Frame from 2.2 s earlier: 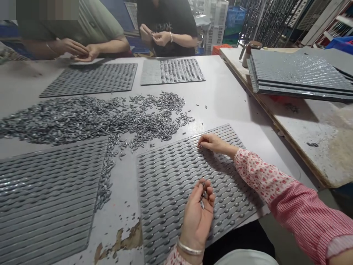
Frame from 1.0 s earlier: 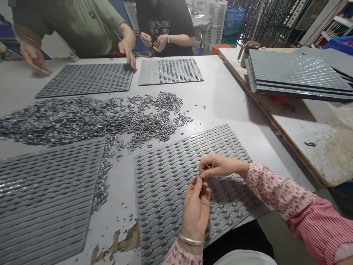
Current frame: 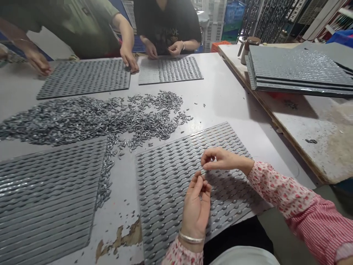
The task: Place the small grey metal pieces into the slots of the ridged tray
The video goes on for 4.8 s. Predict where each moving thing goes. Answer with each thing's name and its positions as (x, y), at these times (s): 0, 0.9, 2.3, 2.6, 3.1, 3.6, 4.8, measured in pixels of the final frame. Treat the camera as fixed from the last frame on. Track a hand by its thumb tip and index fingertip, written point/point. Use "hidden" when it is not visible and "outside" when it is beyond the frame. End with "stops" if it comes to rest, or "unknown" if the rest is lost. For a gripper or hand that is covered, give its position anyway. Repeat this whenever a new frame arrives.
handful of small grey metal pieces: (201, 193) (205, 189) stops
left hand: (200, 179)/(199, 175) (204, 179)/(204, 175) (206, 175)/(207, 172) (205, 177)/(206, 168) (200, 173)/(205, 165) (198, 172)/(205, 165) (196, 171)/(202, 166)
right hand: (204, 168)/(204, 167) (212, 140)/(212, 141) (212, 170)/(208, 168) (217, 138)/(217, 141) (215, 142)/(216, 143) (213, 174)/(214, 175) (221, 139)/(222, 139)

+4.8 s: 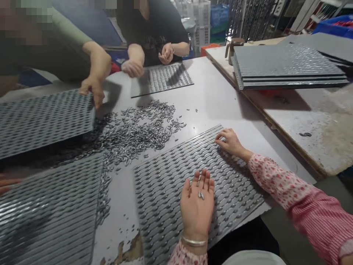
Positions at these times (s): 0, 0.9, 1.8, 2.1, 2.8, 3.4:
handful of small grey metal pieces: (201, 195) (204, 187) (207, 187) (203, 185) hidden hidden
left hand: (190, 180)/(196, 174) (203, 188)/(203, 179) (205, 187)/(206, 180) (200, 182)/(205, 174) (197, 185)/(199, 176) (192, 188)/(194, 181)
right hand: (215, 143)/(216, 143) (224, 134)/(222, 137) (222, 133)/(224, 134) (215, 146)/(216, 147) (193, 148)/(195, 149) (190, 147)/(194, 147)

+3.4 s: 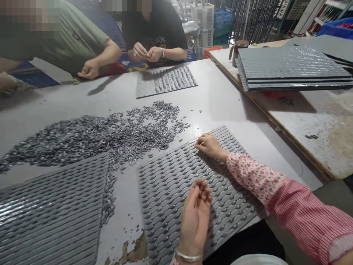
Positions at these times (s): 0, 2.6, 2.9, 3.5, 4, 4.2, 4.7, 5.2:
handful of small grey metal pieces: hidden (121, 156) (149, 172) (204, 194) (203, 201) (200, 199) (198, 194) (194, 191)
left hand: (198, 187)/(199, 181) (107, 147)/(114, 144) (139, 165)/(144, 162) (201, 185)/(201, 182) (200, 184)/(200, 180) (196, 183)/(198, 183) (196, 185)/(198, 181) (192, 182)/(194, 177)

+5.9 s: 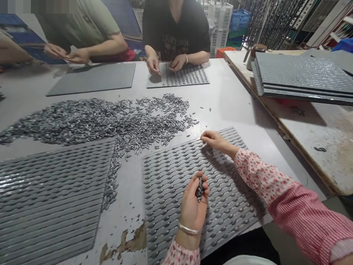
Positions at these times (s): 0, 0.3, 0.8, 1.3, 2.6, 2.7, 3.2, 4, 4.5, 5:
handful of small grey metal pieces: (200, 189) (200, 190) (198, 188) (198, 188) (204, 189) stops
right hand: (201, 140)/(201, 143) (199, 142)/(198, 143) (197, 165)/(197, 164) (199, 140)/(197, 140) (206, 137)/(204, 138) (205, 137)/(204, 138) (204, 173)/(202, 171) (206, 139)/(205, 140) (207, 179)/(204, 178) (207, 172)/(208, 173)

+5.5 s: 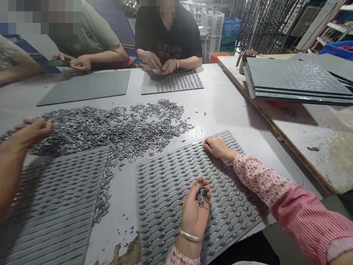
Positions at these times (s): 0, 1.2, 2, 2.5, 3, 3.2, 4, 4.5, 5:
left hand: (200, 185)/(202, 181) (197, 182)/(200, 178) (201, 184)/(202, 184) (203, 183)/(205, 178) (206, 184)/(207, 180) (206, 183)/(207, 182) (202, 178)/(204, 180) (203, 181)/(204, 177) (205, 182)/(205, 175)
right hand: (204, 144)/(206, 146) (202, 167)/(203, 168) (204, 154)/(205, 154) (210, 150)/(209, 151) (212, 145)/(211, 147) (212, 146)/(211, 147) (208, 162)/(207, 162) (212, 141)/(211, 142) (211, 144)/(210, 145)

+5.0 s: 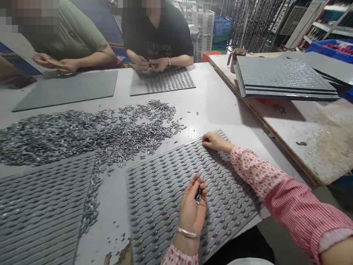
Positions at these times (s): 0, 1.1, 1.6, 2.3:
right hand: (204, 144)/(203, 145) (203, 140)/(204, 141) (197, 161)/(198, 162) (206, 135)/(206, 136)

